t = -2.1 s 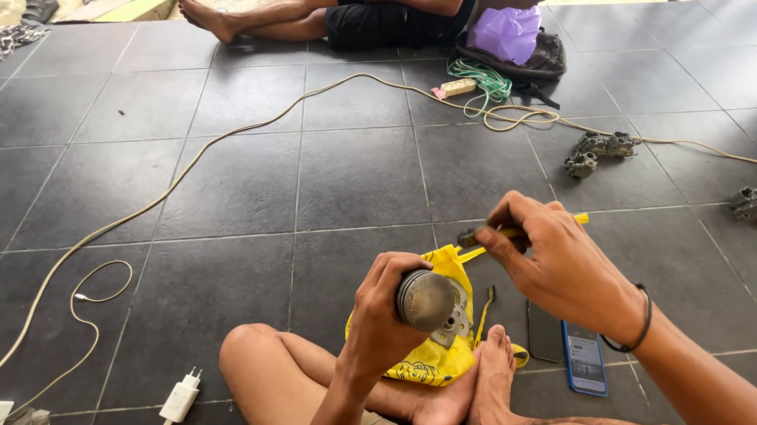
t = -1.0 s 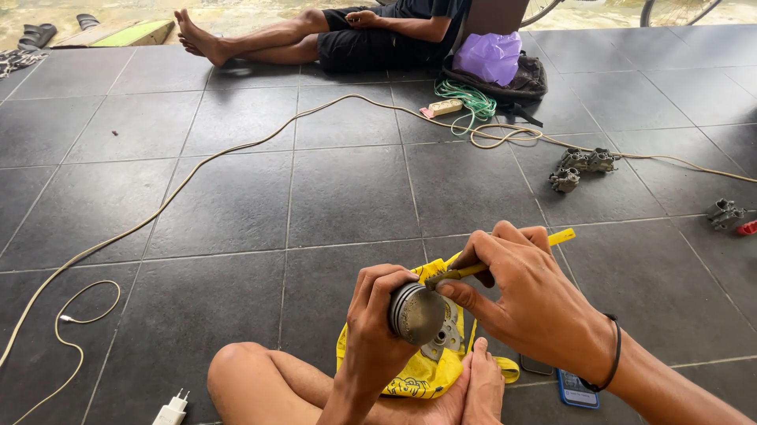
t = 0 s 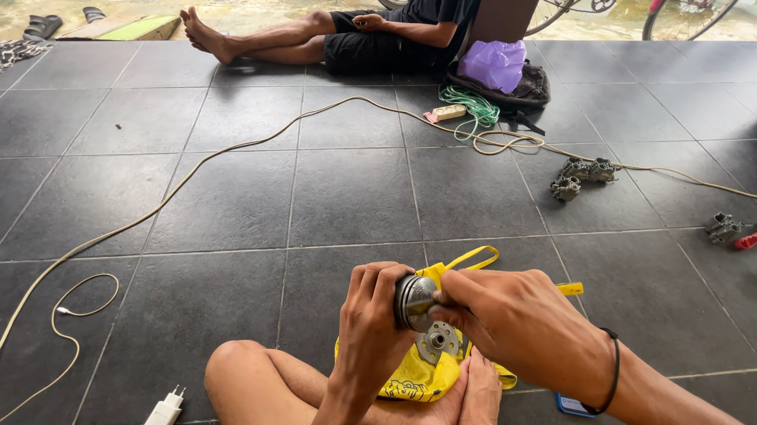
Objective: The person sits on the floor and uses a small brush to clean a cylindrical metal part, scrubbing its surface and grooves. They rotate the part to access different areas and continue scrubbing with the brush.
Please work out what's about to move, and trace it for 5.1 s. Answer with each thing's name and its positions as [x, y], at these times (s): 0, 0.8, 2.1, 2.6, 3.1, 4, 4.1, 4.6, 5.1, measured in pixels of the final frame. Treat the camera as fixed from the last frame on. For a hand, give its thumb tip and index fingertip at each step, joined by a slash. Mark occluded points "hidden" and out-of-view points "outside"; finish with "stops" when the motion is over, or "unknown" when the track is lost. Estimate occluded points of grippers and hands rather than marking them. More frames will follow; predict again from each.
cylindrical metal piston: [415, 302] [419, 289] [395, 321] [384, 314] [411, 335] [409, 344] stops
small yellow-handled brush: [503, 295] [462, 268] [425, 286] [435, 301] [454, 353] [447, 364] [453, 332] [452, 334] [453, 349]
left hand: [423, 301]/[409, 276] [440, 309]/[400, 249] [368, 305]/[399, 289] [360, 303]/[376, 281] [389, 321]/[403, 301] [395, 330]/[402, 311] [392, 332]/[404, 315] [389, 330]/[395, 309] [390, 327]/[396, 308]
right hand: [439, 310]/[468, 306] [420, 316]/[428, 261] [429, 298]/[415, 279] [444, 314]/[435, 294] [473, 369]/[451, 364] [479, 383]/[451, 364] [488, 345]/[462, 332] [477, 360]/[454, 336] [476, 362]/[453, 351]

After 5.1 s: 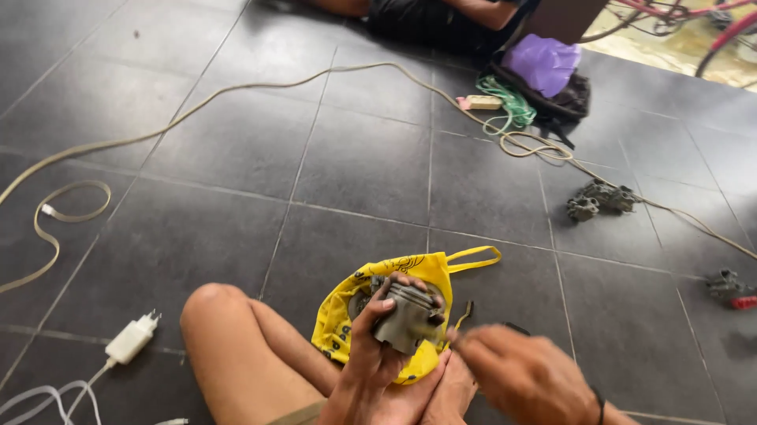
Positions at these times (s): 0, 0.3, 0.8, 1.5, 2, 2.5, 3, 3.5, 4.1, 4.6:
cylindrical metal piston: [408, 319] [403, 317] [400, 320] [393, 311] [399, 313] [406, 314] [409, 321] [403, 325] [409, 328] [409, 329]
small yellow-handled brush: [452, 339] [441, 346] [449, 327] [447, 313] [447, 335] [440, 350] [450, 335] [444, 343] [448, 349] hidden
left hand: [393, 301]/[404, 284] [394, 302]/[405, 285] [385, 300]/[400, 283] [375, 293]/[390, 276] [380, 293]/[397, 276] [395, 297]/[409, 281] [394, 298]/[409, 287] [386, 296]/[410, 296] [394, 299]/[418, 302] [388, 298]/[418, 304]
right hand: [473, 357]/[452, 340] [474, 361]/[448, 346] [477, 344]/[456, 331] [466, 329]/[451, 316] [466, 352]/[445, 336] [469, 363]/[446, 351] [473, 355]/[450, 326] [463, 367]/[446, 346] [472, 363]/[447, 345] [481, 372]/[448, 358]

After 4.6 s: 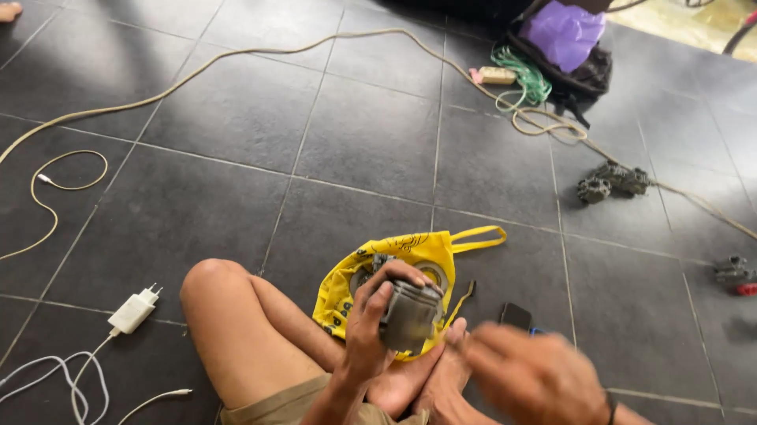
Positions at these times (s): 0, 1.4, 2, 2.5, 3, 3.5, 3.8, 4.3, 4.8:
cylindrical metal piston: [410, 315] [416, 324] [415, 316] [409, 318] [416, 309] [374, 279] [381, 262] [409, 284] [396, 262]
small yellow-handled brush: hidden [434, 351] [441, 320] [423, 338] [459, 290] [394, 256] [405, 242] [450, 294] [486, 276]
left hand: [390, 283]/[421, 289] [356, 312]/[429, 299] [356, 306]/[429, 289] [359, 303]/[424, 293] [363, 286]/[424, 275] [301, 252]/[338, 227] [344, 242]/[390, 235] [388, 251]/[414, 242] [379, 235]/[400, 227]
right hand: [483, 359]/[450, 344] [450, 370]/[441, 347] [456, 339]/[448, 322] [445, 357]/[430, 338] [446, 314]/[454, 269] [368, 308]/[390, 250] [378, 294]/[403, 233] [478, 324]/[461, 310] [495, 294]/[487, 285]

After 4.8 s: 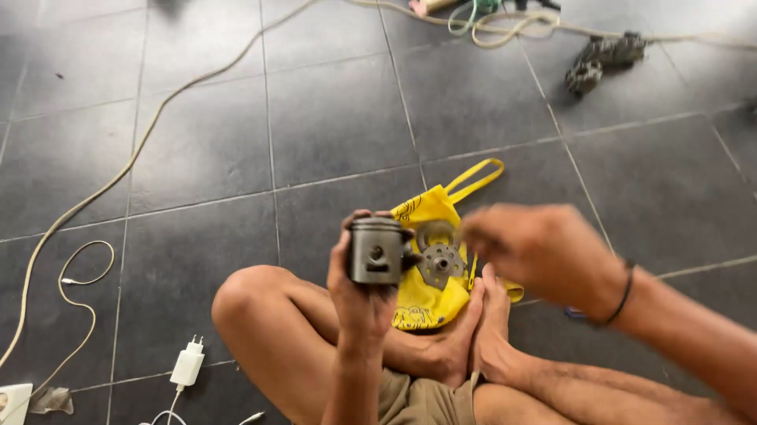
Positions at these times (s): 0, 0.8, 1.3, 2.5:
cylindrical metal piston: [375, 251] [368, 285] [378, 279] hidden
small yellow-handled brush: [464, 234] [491, 244] [538, 228] [452, 225]
left hand: [348, 233]/[366, 216] [365, 274]/[363, 264] [394, 282]/[376, 261] [409, 297]/[414, 279]
right hand: [479, 248]/[467, 243] [487, 249]/[501, 245] [522, 234]/[536, 228] [445, 235]/[451, 219]

